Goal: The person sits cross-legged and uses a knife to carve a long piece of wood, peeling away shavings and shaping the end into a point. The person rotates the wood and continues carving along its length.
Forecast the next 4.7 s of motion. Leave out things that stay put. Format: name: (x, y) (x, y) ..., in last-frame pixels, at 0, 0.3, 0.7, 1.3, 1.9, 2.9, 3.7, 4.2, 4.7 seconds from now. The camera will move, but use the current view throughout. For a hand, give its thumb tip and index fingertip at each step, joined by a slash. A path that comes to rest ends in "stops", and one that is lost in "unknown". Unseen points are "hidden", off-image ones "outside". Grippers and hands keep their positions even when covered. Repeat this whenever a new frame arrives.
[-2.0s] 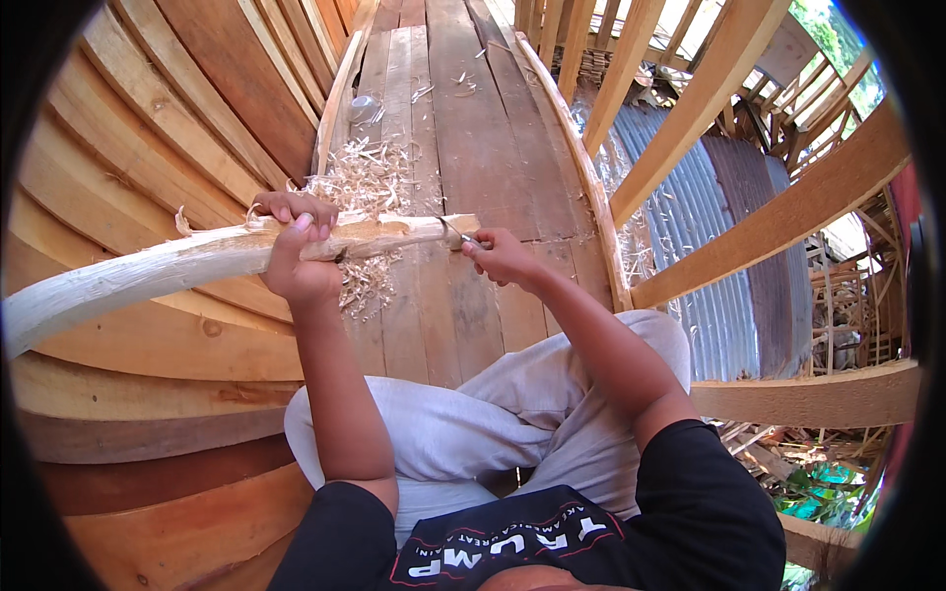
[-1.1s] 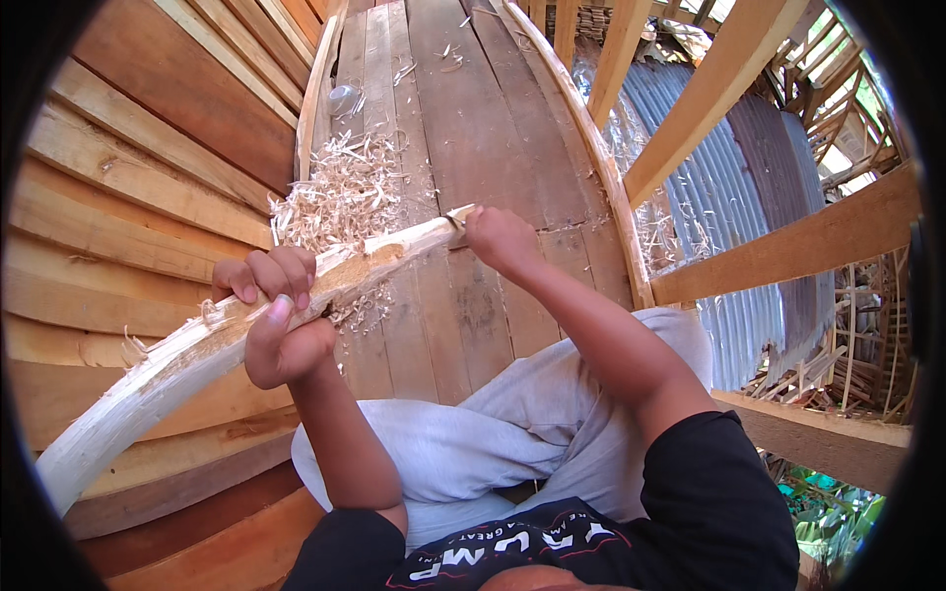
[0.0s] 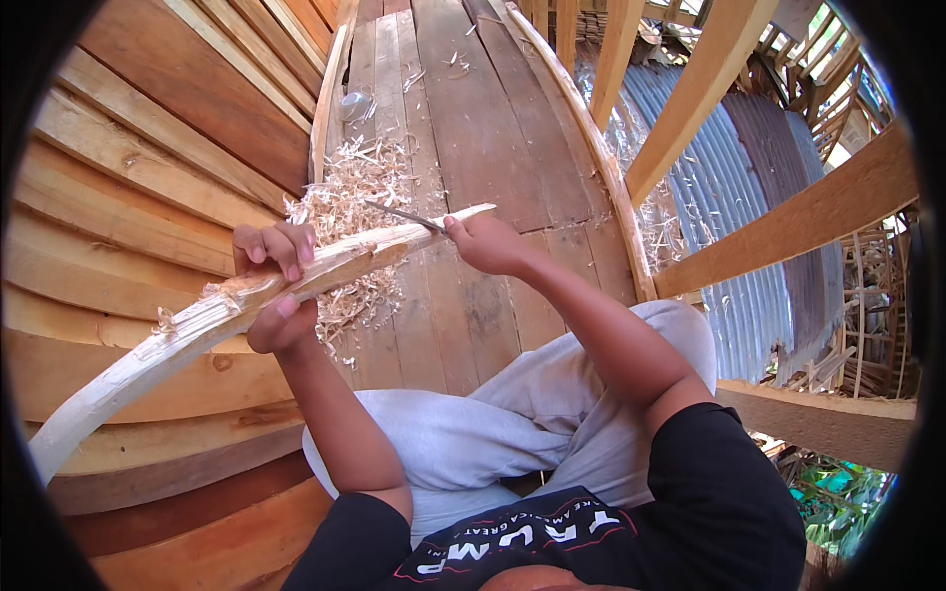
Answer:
long peeled wooden stick: (248, 295) (249, 284) (248, 285) (247, 298) (256, 301) (248, 299) (254, 315) (256, 326) (262, 322)
carving knife: (421, 222) (433, 215) (438, 214) (407, 226) (414, 223) (438, 224) (458, 221) (470, 222) (484, 214)
left hand: (283, 295)/(259, 274) (285, 263)/(267, 237) (262, 269)/(263, 262) (282, 272)/(276, 280) (292, 281)/(283, 282) (279, 282)/(272, 288) (296, 324)/(285, 319) (306, 345)/(293, 333) (311, 344)/(299, 335)
right hand: (448, 219)/(467, 250) (454, 214)/(475, 248) (461, 206)/(476, 242) (457, 210)/(467, 244) (465, 213)/(468, 233) (474, 221)/(475, 227) (471, 214)/(480, 232) (485, 215)/(492, 225) (493, 209)/(502, 222)

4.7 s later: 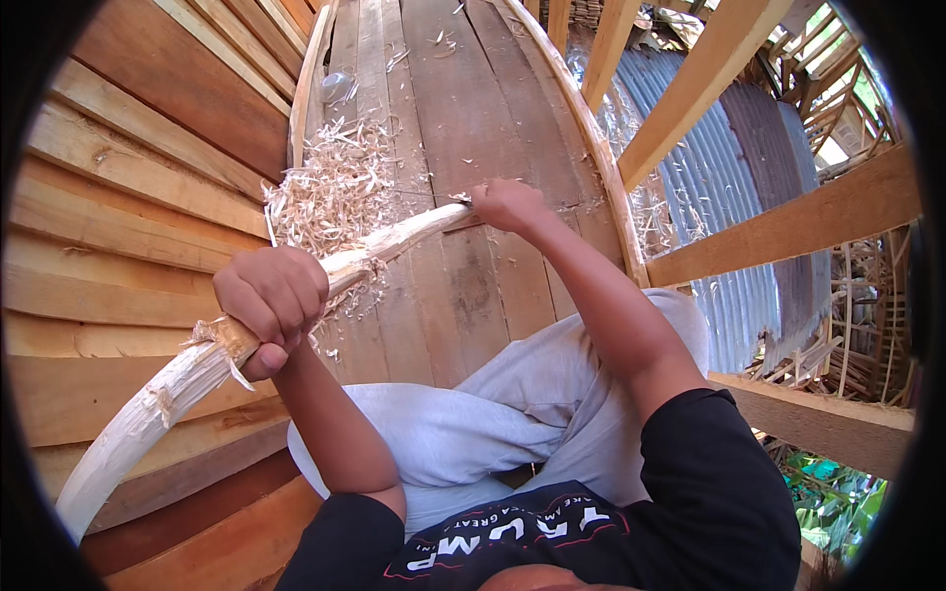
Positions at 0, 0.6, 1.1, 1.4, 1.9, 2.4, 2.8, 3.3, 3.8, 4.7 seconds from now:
long peeled wooden stick: (234, 334) (225, 330) (224, 333) (242, 304) (251, 276) (255, 270) (250, 275) (253, 267) (256, 270) (245, 277)
carving knife: (466, 202) (461, 202) (491, 200) (471, 199) (411, 214) (455, 201) (424, 206) (458, 200) (474, 194) (455, 210)
left hand: (286, 356)/(274, 345) (275, 346)/(263, 338) (277, 351)/(264, 341) (251, 321)/(232, 290) (210, 243)/(223, 263) (217, 241)/(226, 264) (218, 243)/(228, 268) (221, 241)/(229, 262) (226, 240)/(231, 261) (229, 291)/(206, 256)
right hand: (475, 197)/(484, 210) (472, 194)/(481, 207) (491, 194)/(503, 205) (479, 191)/(490, 205) (454, 203)/(460, 222) (469, 195)/(477, 214) (463, 197)/(471, 220) (471, 191)/(480, 216) (487, 193)/(495, 215) (467, 199)/(484, 224)

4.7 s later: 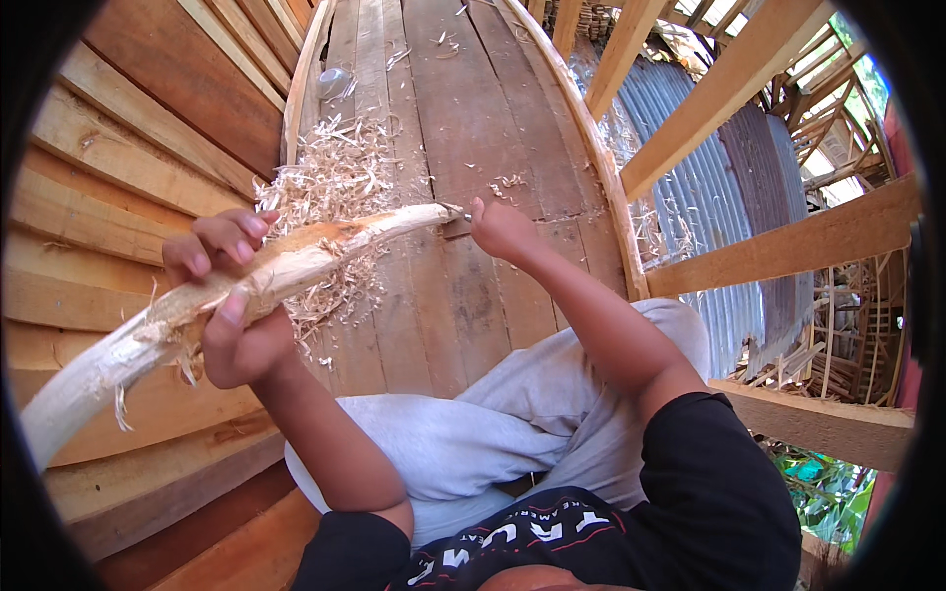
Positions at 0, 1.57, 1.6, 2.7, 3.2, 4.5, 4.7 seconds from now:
carving knife: (458, 213) (368, 234) (368, 234) (422, 205) (413, 211) (426, 208) (453, 206)
left hand: (232, 299)/(204, 257) (207, 290)/(206, 302) (205, 293)/(203, 305) (221, 285)/(216, 292) (218, 286)/(216, 298) (216, 282)/(213, 291) (217, 280)/(215, 290)
right hand: (472, 202)/(486, 228) (414, 226)/(423, 265) (417, 224)/(426, 264) (452, 208)/(459, 237) (447, 211)/(454, 244) (456, 206)/(463, 235) (468, 201)/(472, 228)

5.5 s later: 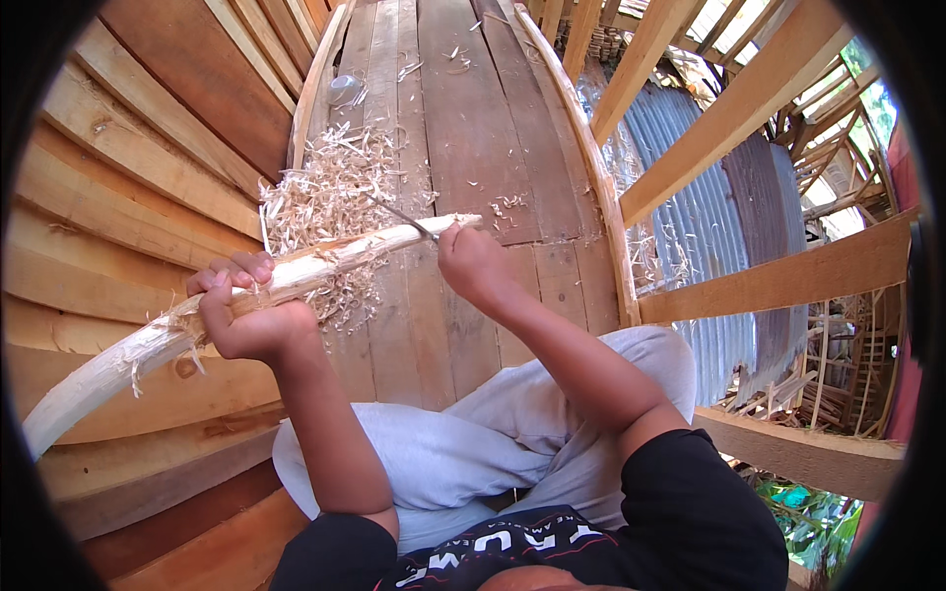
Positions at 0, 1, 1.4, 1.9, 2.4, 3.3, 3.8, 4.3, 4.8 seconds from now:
long peeled wooden stick: (251, 295) (253, 289) (250, 294) (253, 286) (249, 282) (261, 287) (267, 292) (266, 296) (267, 307)
carving knife: (418, 226) (475, 217) (448, 222) (451, 217) (435, 211) (458, 213) (452, 212) (428, 220) (410, 229)
left hand: (221, 279)/(217, 287) (227, 273)/(222, 283) (222, 274)/(222, 285) (212, 266)/(222, 279) (208, 266)/(217, 266) (220, 276)/(234, 285) (235, 282)/(248, 287) (232, 285)/(241, 286) (242, 296)/(249, 295)
right hand: (460, 224)/(465, 252) (487, 216)/(491, 239) (469, 218)/(472, 243) (469, 218)/(472, 246) (458, 220)/(469, 249) (474, 212)/(477, 240) (467, 211)/(471, 237) (463, 209)/(470, 237) (461, 219)/(468, 246)

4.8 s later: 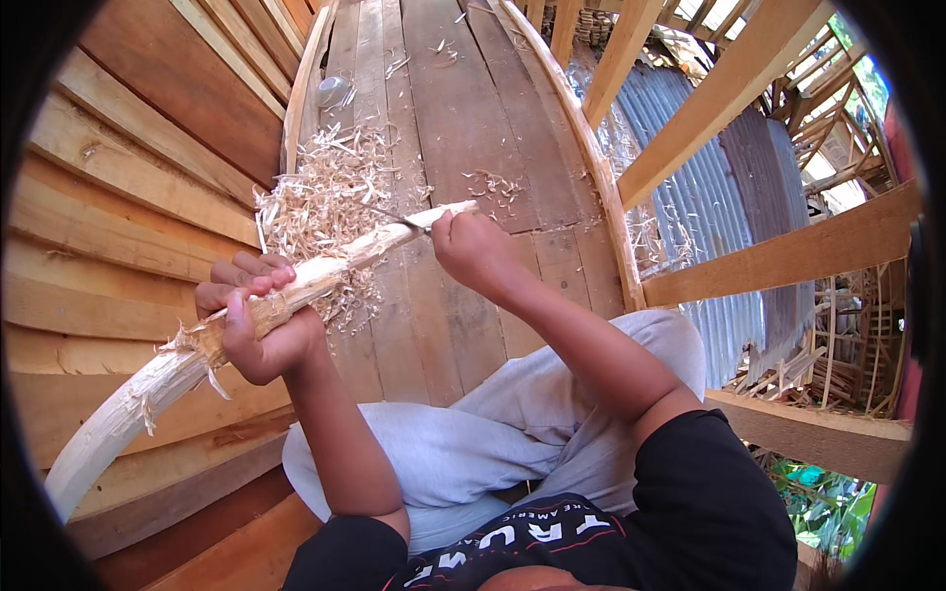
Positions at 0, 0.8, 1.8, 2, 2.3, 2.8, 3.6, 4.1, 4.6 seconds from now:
long peeled wooden stick: (263, 310) (262, 311) (257, 297) (258, 291) (254, 288) (258, 278) stops
carving knife: (406, 223) (432, 219) (401, 218) (447, 202) (419, 205) (477, 197) (452, 200) (435, 201) (439, 200)
left hand: (237, 301)/(244, 300) (240, 300)/(245, 297) (218, 284)/(229, 286) (218, 282)/(222, 280) (207, 274)/(218, 276) stops

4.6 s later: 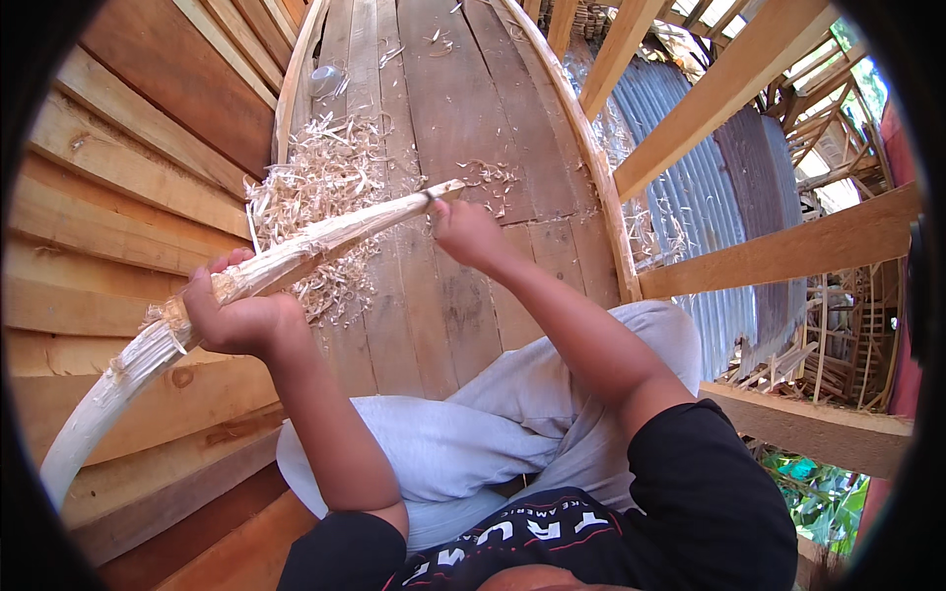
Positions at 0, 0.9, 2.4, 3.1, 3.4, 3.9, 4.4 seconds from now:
long peeled wooden stick: (244, 278) (249, 283) (211, 347) (193, 374) (185, 402) (177, 440) (171, 437)
carving knife: (430, 197) (452, 195) (522, 185) (492, 238) (492, 272) (495, 228) (519, 173)
left hand: (198, 273)/(206, 273) (202, 275)/(210, 274) (130, 351)/(131, 351) (120, 376)/(119, 378) (114, 407)/(112, 403) (109, 440)/(110, 433) (113, 430)/(115, 419)
right hand: (443, 205)/(455, 229) (460, 202)/(471, 225) (522, 214)/(528, 212) (485, 248)/(489, 246) (487, 243)/(491, 246) (484, 225)/(489, 222) (510, 192)/(515, 186)

